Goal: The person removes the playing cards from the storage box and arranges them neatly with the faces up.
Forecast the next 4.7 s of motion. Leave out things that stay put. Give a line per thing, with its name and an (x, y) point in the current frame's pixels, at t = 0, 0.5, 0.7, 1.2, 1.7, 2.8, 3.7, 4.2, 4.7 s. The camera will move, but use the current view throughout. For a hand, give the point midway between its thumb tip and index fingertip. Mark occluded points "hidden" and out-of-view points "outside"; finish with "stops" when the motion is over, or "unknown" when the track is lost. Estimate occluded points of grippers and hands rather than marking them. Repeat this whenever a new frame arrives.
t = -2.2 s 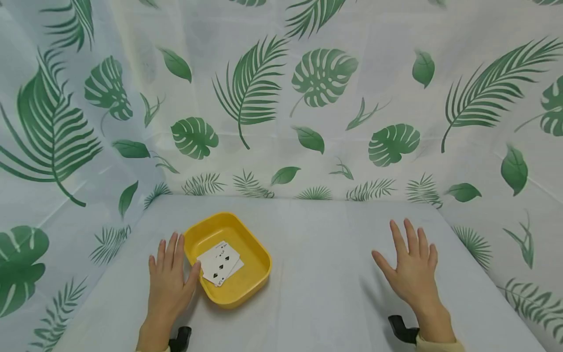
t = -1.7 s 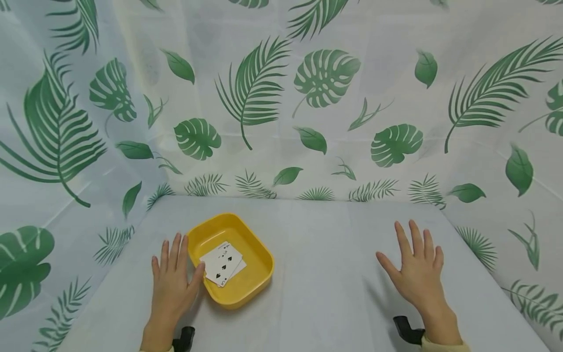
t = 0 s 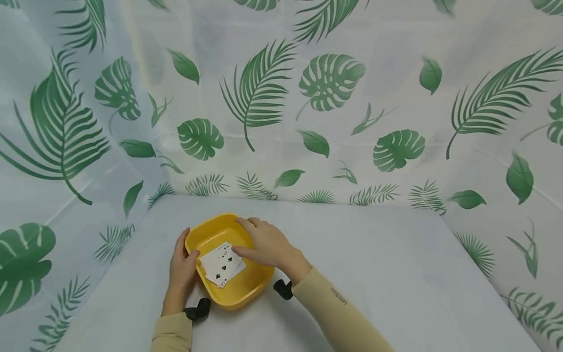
three of spades card: (224, 268) (224, 268) (224, 268) (223, 274) (223, 271) (235, 246) (279, 239) (291, 246) (291, 246)
right hand: (245, 234) (223, 242) (220, 246) (222, 262) (226, 265) (239, 246) (281, 244) (295, 245) (295, 246)

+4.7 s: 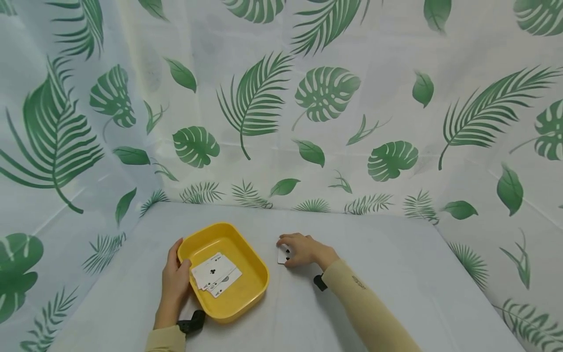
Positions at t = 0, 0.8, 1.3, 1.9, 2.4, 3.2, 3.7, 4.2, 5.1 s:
right hand: (290, 255) (289, 245) (264, 228) (226, 229) (211, 242) (216, 265) (215, 269) stops

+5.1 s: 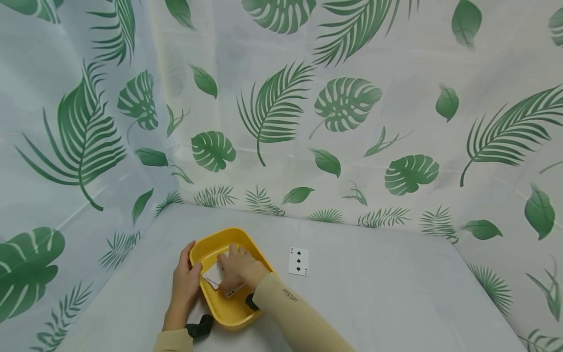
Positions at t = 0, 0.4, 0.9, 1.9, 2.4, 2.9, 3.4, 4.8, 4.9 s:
ace of clubs card: (216, 273) (219, 265) (221, 261) (255, 247) (284, 242) (309, 257) (324, 262) (327, 267) (327, 267)
right hand: (230, 275) (229, 269) (226, 267) (258, 256) (290, 250) (316, 256) (333, 265) (331, 255) (329, 252)

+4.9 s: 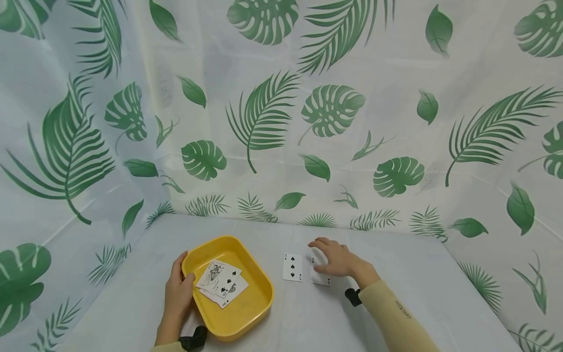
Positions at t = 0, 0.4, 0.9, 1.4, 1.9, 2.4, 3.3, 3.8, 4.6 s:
joker card: (213, 275) (213, 275) (213, 275) (213, 275) (213, 275) (209, 279) (210, 269) (215, 260) (257, 249)
right hand: (321, 256) (298, 244) (255, 239) (221, 255) (218, 273) (217, 279) (216, 268) (221, 260) (263, 258)

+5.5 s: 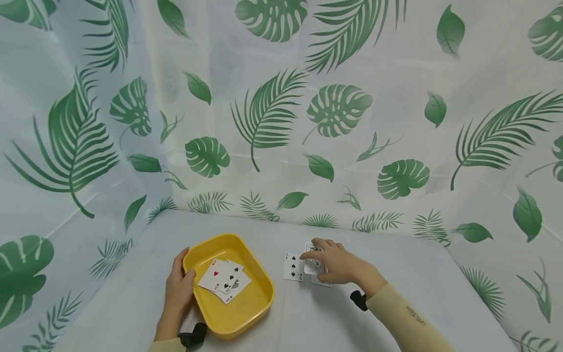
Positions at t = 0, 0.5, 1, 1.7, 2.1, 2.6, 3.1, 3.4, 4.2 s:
joker card: (314, 259) (337, 270) (342, 274) (345, 274) (348, 276) stops
right hand: (320, 266) (344, 277) (349, 280) (349, 279) (352, 281) (352, 282) (353, 282) (354, 280) (353, 275)

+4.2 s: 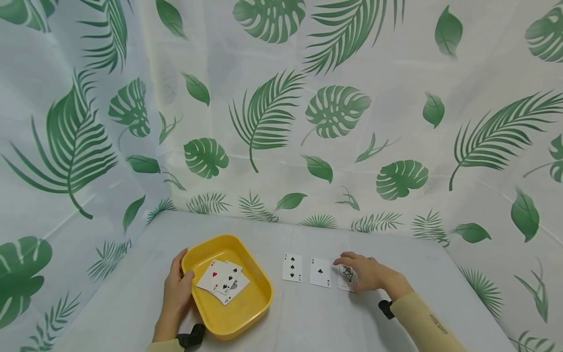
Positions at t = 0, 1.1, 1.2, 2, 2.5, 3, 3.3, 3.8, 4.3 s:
ace of hearts card: (215, 275) (215, 275) (215, 275) (215, 275) (205, 279) (208, 279) (209, 276) (213, 262) (242, 240)
right hand: (352, 276) (283, 242) (274, 242) (210, 264) (208, 276) (217, 277) (217, 273) (220, 261) (247, 247)

